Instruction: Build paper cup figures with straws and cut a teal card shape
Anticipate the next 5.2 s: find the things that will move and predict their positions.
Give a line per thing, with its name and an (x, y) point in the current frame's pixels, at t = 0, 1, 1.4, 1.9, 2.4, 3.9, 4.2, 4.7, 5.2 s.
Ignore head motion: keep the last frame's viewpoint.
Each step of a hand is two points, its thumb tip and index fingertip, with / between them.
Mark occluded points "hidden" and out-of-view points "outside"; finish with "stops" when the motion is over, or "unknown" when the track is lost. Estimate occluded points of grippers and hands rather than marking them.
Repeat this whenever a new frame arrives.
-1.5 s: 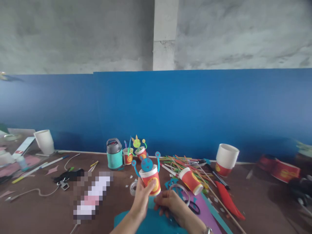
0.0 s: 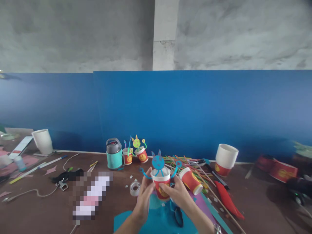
red paper cup with blue figure: (161, 183) (159, 197) (156, 165) (151, 156) stops
plain red paper cup: (191, 181) (191, 181) (191, 181) (191, 181) (191, 181) (191, 181) (192, 177) (163, 191) (154, 186)
left hand: (155, 181)/(155, 171) (155, 178)/(153, 171) (148, 178)/(143, 171) (152, 182)/(148, 173) (150, 182)/(149, 174) outside/(173, 197) (171, 210)/(171, 193) (170, 200)/(163, 181) (153, 183)/(152, 177)
right hand: (160, 185)/(161, 177) (156, 202)/(156, 185) (154, 163)/(157, 160) (148, 156)/(154, 152) (148, 160)/(157, 152) (189, 192)/(182, 179) (193, 181)/(195, 171) (170, 203)/(168, 183) (186, 187)/(181, 186)

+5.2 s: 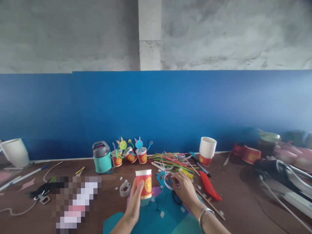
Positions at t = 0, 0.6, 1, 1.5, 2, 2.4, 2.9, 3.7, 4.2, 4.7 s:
plain red paper cup: (144, 184) (144, 184) (144, 185) (141, 182) (141, 182) (149, 191) (153, 196) stops
wooden stick: (209, 203) (209, 203) (196, 186) (166, 184) (167, 184) (171, 183) (169, 193) stops
left hand: (142, 181)/(142, 176) (146, 183)/(145, 176) (144, 182)/(145, 177) (142, 180)/(140, 174) (143, 180)/(140, 173) (150, 186)/(151, 181) (156, 195)/(157, 186) (156, 194)/(157, 188) (157, 195)/(157, 187) (157, 197)/(158, 187)
right hand: (173, 180)/(170, 180) (171, 182)/(165, 181) (193, 181)/(188, 179) (169, 185)/(162, 182) (168, 186)/(162, 183) (165, 184)/(162, 178) (161, 195)/(165, 204) (163, 198)/(163, 204) stops

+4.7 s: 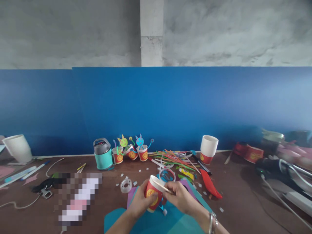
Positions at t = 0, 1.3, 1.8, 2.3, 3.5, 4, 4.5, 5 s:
plain red paper cup: (154, 192) (152, 182) (148, 180) (141, 188) hidden (143, 187) (144, 186) (145, 185)
wooden stick: (169, 191) (163, 189) (173, 207) (151, 214) (151, 213) (151, 212) (150, 197) (152, 197)
left hand: (158, 194)/(158, 184) (153, 188)/(147, 172) (144, 181)/(145, 169) (131, 173)/(143, 176) unknown
right hand: (162, 194)/(162, 199) (159, 185)/(160, 194) (159, 196)/(160, 205) (148, 218)/(148, 224) (147, 208)/(148, 222) (148, 202)/(148, 217) (151, 197)/(153, 210) (153, 197)/(153, 208)

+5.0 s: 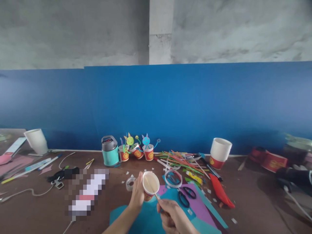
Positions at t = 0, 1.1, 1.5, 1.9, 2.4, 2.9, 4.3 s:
plain red paper cup: (150, 185) (144, 173) (149, 175) (151, 177) (153, 177) (160, 185) (161, 187)
wooden stick: (159, 200) (172, 203) (197, 179) (212, 200) stops
black-handled scissors: (184, 194) (184, 194) (184, 194) (184, 196) (187, 180) (175, 201) (174, 203)
left hand: (142, 173)/(148, 173) (151, 177)/(145, 169) (155, 181)/(148, 169) (157, 184)/(152, 173) (156, 186)/(150, 169) (158, 195)/(156, 176) (159, 197)/(159, 179)
right hand: (159, 198)/(158, 210) (168, 201)/(171, 215) (194, 185)/(187, 178) (189, 195)/(180, 177) (179, 178)/(174, 184) (177, 195)/(162, 180) (178, 196)/(163, 183)

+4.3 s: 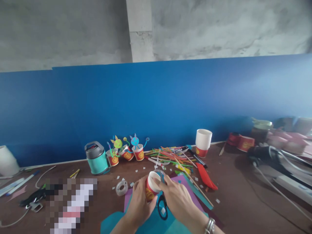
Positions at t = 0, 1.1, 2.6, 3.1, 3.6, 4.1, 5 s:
plain red paper cup: (153, 185) (153, 185) (143, 179) (146, 179) stops
wooden stick: (197, 189) (197, 189) (197, 189) (176, 165) (163, 189) (162, 188) (165, 191)
left hand: (152, 195)/(151, 177) (152, 195)/(151, 177) (149, 183)/(142, 174) (149, 185)/(141, 173) (148, 189)/(141, 173) stops
right hand: (169, 190)/(154, 180) (166, 193)/(152, 180) (172, 191)/(163, 183) (181, 170)/(176, 168) (162, 186)/(164, 195) (159, 185)/(164, 195) (159, 185)/(164, 197)

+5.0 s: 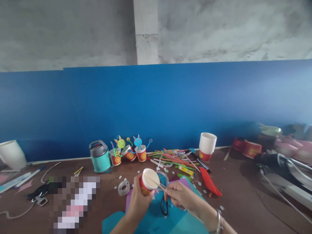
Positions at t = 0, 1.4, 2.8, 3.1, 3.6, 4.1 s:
plain red paper cup: (149, 181) (149, 182) (159, 194) (150, 180) (156, 185) (168, 204)
wooden stick: (169, 192) (171, 196) (169, 196) (155, 178) (151, 181) (167, 195)
left hand: (150, 190)/(144, 176) (149, 191)/(143, 171) (159, 201)/(163, 183) (150, 188)/(147, 172) (155, 192)/(152, 174) (173, 229)/(171, 195)
right hand: (161, 187)/(166, 199) (161, 188)/(166, 199) (159, 184)/(165, 196) (162, 184)/(162, 185) (160, 183)/(168, 194) (165, 178)/(164, 191)

